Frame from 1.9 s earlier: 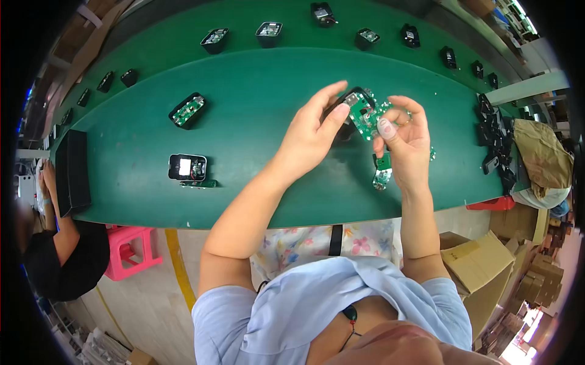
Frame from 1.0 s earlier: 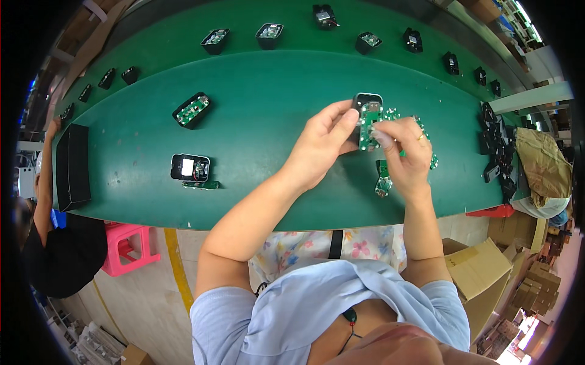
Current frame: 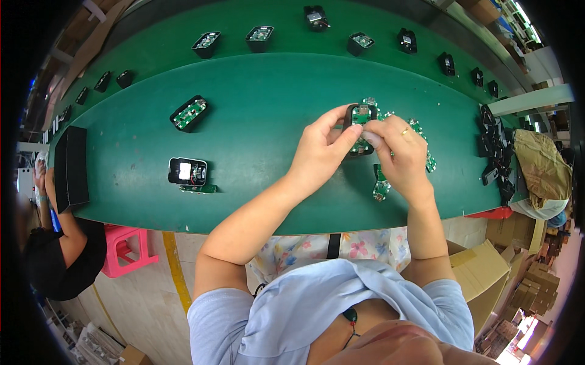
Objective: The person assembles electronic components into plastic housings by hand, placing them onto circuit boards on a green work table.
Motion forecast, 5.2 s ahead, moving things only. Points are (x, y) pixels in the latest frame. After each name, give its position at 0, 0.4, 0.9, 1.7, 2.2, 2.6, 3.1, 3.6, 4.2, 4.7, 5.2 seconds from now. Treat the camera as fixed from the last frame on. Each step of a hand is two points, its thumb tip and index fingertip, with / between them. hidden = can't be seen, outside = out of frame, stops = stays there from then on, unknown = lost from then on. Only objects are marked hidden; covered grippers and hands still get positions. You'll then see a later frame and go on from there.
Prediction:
black plastic housing: (360, 128) (356, 129) (391, 51) (372, 41) stops
green circuit board: (362, 126) (357, 129) (390, 50) (372, 36) stops
black plastic housing: (316, 18) (316, 18) (316, 18) (337, 92) (333, 108) (332, 116) (341, 115) (343, 119) (344, 122) (339, 126) (343, 129)
green circuit board: hidden hidden (371, 112) (371, 112) (371, 112) (365, 109) (385, 99) (366, 100) (350, 118) (361, 123) (357, 134)
left hand: (360, 125)/(362, 108) (353, 125)/(352, 105) (355, 129)/(340, 96) (334, 100)/(322, 85) (332, 105)/(318, 94) (332, 109)/(330, 98) (337, 108)/(333, 103) (343, 112)/(339, 107) (351, 115)/(347, 105) (353, 124)/(358, 117) (362, 122)/(360, 113)
right hand: (370, 131)/(372, 126) (361, 127)/(362, 114) (390, 38)/(401, 47) (353, 110)/(336, 75) (372, 116)/(395, 119) (366, 122)/(379, 115) (399, 114)/(402, 104) (387, 111)/(389, 102) (367, 124)/(372, 107) (371, 128)/(374, 121) (370, 126)/(373, 120)

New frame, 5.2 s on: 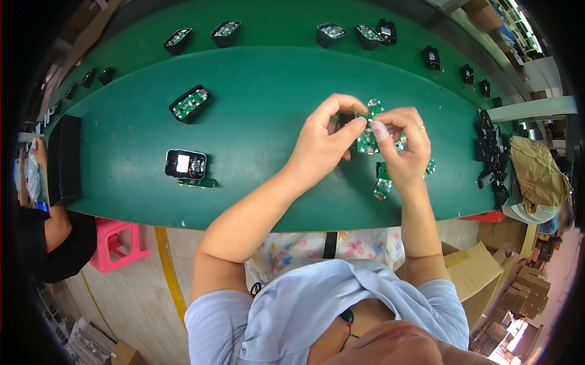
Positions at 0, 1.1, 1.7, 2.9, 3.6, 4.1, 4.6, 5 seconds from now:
black plastic housing: (349, 128) (339, 125) (352, 125) (338, 139) (350, 131) (379, 128) (384, 126) (387, 128)
green circuit board: (366, 134) (357, 124) (361, 123) (376, 123) (352, 141) (392, 125) (381, 126) (385, 127)
left hand: (368, 121)/(366, 113) (355, 118)/(356, 101) (354, 116)/(354, 99) (356, 118)/(351, 95) (357, 117)/(352, 98) (358, 114)/(362, 104) (369, 124)/(363, 102) (374, 128)/(366, 102)
right hand: (375, 126)/(379, 120) (369, 131)/(371, 126) (377, 128)/(371, 112) (399, 117)/(402, 105) (368, 136)/(366, 129) (392, 119)/(395, 118) (380, 126)/(383, 124) (384, 125)/(388, 122)

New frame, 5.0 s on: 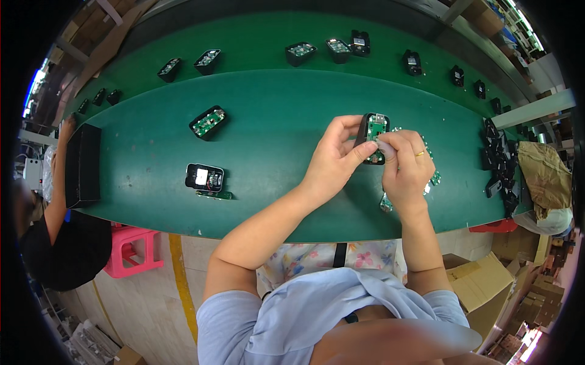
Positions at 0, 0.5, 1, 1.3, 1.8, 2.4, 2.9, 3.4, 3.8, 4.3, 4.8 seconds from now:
black plastic housing: (373, 138) (372, 137) (367, 135) (365, 132) (374, 53) (362, 60) stops
green circuit board: (376, 138) (377, 137) (367, 134) (365, 132) (375, 50) (364, 55) stops
black plastic housing: (360, 43) (360, 43) (360, 43) (360, 43) (360, 43) (342, 31) (368, 133) (385, 149) (357, 119) (352, 131) (354, 135)
green circuit board: hidden hidden hidden hidden (382, 127) (382, 127) (382, 127) (382, 127) (382, 129) (398, 118) (374, 131)
left hand: (374, 142)/(368, 118) (374, 145)/(367, 119) (364, 135)/(358, 117) (360, 136)/(354, 118) (363, 141)/(351, 116) (360, 140)/(355, 119) (356, 125)/(356, 117) (368, 148)/(366, 138) (340, 117)/(342, 109) (347, 124)/(346, 121) (352, 126)/(351, 125)
right hand: (385, 138)/(388, 135) (384, 141)/(385, 134) (371, 146)/(373, 136) (369, 144)/(374, 127) (381, 54)/(389, 63) (358, 35)/(361, 32) (372, 125)/(371, 110) (403, 129)/(401, 127) (382, 142)/(394, 128) (408, 127)/(408, 119) (388, 136)/(392, 125)

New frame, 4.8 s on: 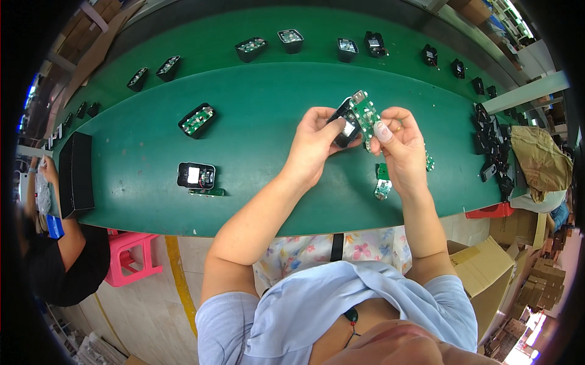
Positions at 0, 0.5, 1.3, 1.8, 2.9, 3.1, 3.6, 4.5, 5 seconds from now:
black plastic housing: (346, 122) (348, 128) (342, 130) (345, 127) (338, 126) (338, 130) (338, 119) (356, 130) (361, 127)
green circuit board: (366, 119) (358, 130) (360, 136) (357, 132) (356, 127) (356, 130) (352, 119) (356, 153) (376, 127)
left hand: (343, 115)/(342, 115) (353, 121)/(346, 115) (357, 127)/(356, 124) (353, 119)/(347, 102) (347, 119)/(344, 107) (349, 121)/(346, 110) (345, 114)/(338, 97) (363, 132)/(356, 124) (363, 123)/(359, 120)
right hand: (380, 123)/(384, 112) (373, 127)/(376, 119) (369, 130)/(375, 125) (371, 135)/(378, 132) (371, 131)/(371, 114) (372, 126)/(358, 121) (366, 124)/(361, 115) (372, 153)/(366, 143) (383, 133)/(385, 125)

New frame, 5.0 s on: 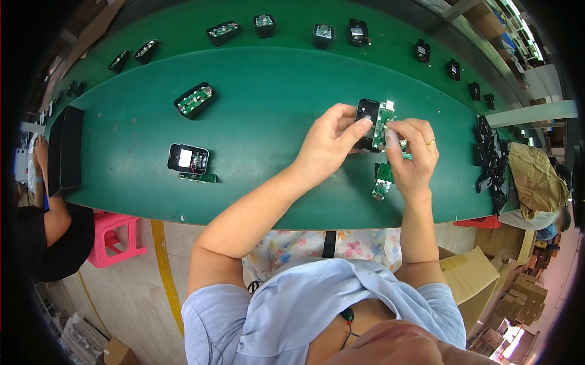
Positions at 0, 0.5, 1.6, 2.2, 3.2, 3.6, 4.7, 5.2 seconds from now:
black plastic housing: (367, 124) (370, 124) (395, 50) (380, 44) stops
green circuit board: (383, 126) (371, 124) (394, 44) (381, 40) stops
black plastic housing: (358, 32) (358, 32) (358, 32) (352, 61) (359, 110) (354, 107) (353, 129) (364, 130)
green circuit board: hidden hidden hidden hidden hidden (408, 155) (366, 120) (376, 126)
left hand: (370, 120)/(365, 117) (370, 125)/(362, 116) (363, 127)/(354, 103) (343, 100)/(326, 79) (348, 118)/(344, 96) (352, 113)/(344, 103) (359, 117)/(356, 114) (362, 119)/(364, 113)
right hand: (388, 133)/(393, 126) (378, 132)/(379, 124) (396, 41)/(398, 48) (361, 55)/(364, 53) (402, 155)/(398, 144) (402, 152)/(408, 144) (384, 136)/(386, 138) (386, 136)/(388, 139)

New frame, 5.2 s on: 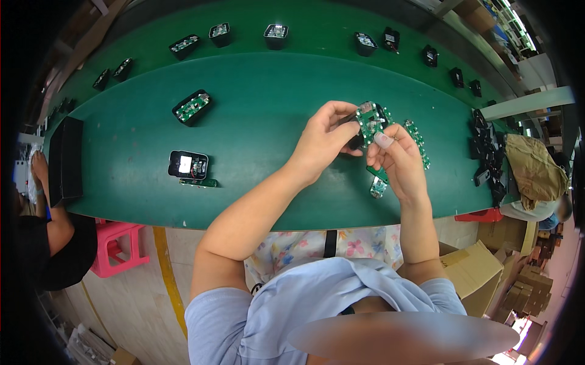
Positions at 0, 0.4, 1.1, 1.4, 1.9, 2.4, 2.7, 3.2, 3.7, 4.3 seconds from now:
black plastic housing: (358, 129) (351, 134) (346, 132) (343, 127) (347, 126) (344, 126) (346, 130) (338, 121) (343, 130) (349, 121)
green circuit board: (370, 124) (362, 128) (364, 126) (362, 128) (361, 127) (359, 127) (360, 129) (355, 121) (359, 125) (375, 123)
left hand: (357, 118)/(358, 112) (365, 125)/(359, 118) (361, 124)/(364, 119) (362, 123)/(361, 117) (358, 119)/(356, 106) (355, 122)/(355, 107) (355, 123)/(357, 109) (348, 113)/(348, 99) stops
right hand: (381, 134)/(383, 137) (374, 132)/(379, 121) (374, 129)/(378, 124) (370, 128)/(373, 121) (378, 134)/(381, 132) (374, 133)/(380, 133) (373, 141)/(373, 137) (372, 131)/(378, 103) (362, 121)/(358, 111) (392, 120)/(397, 109)

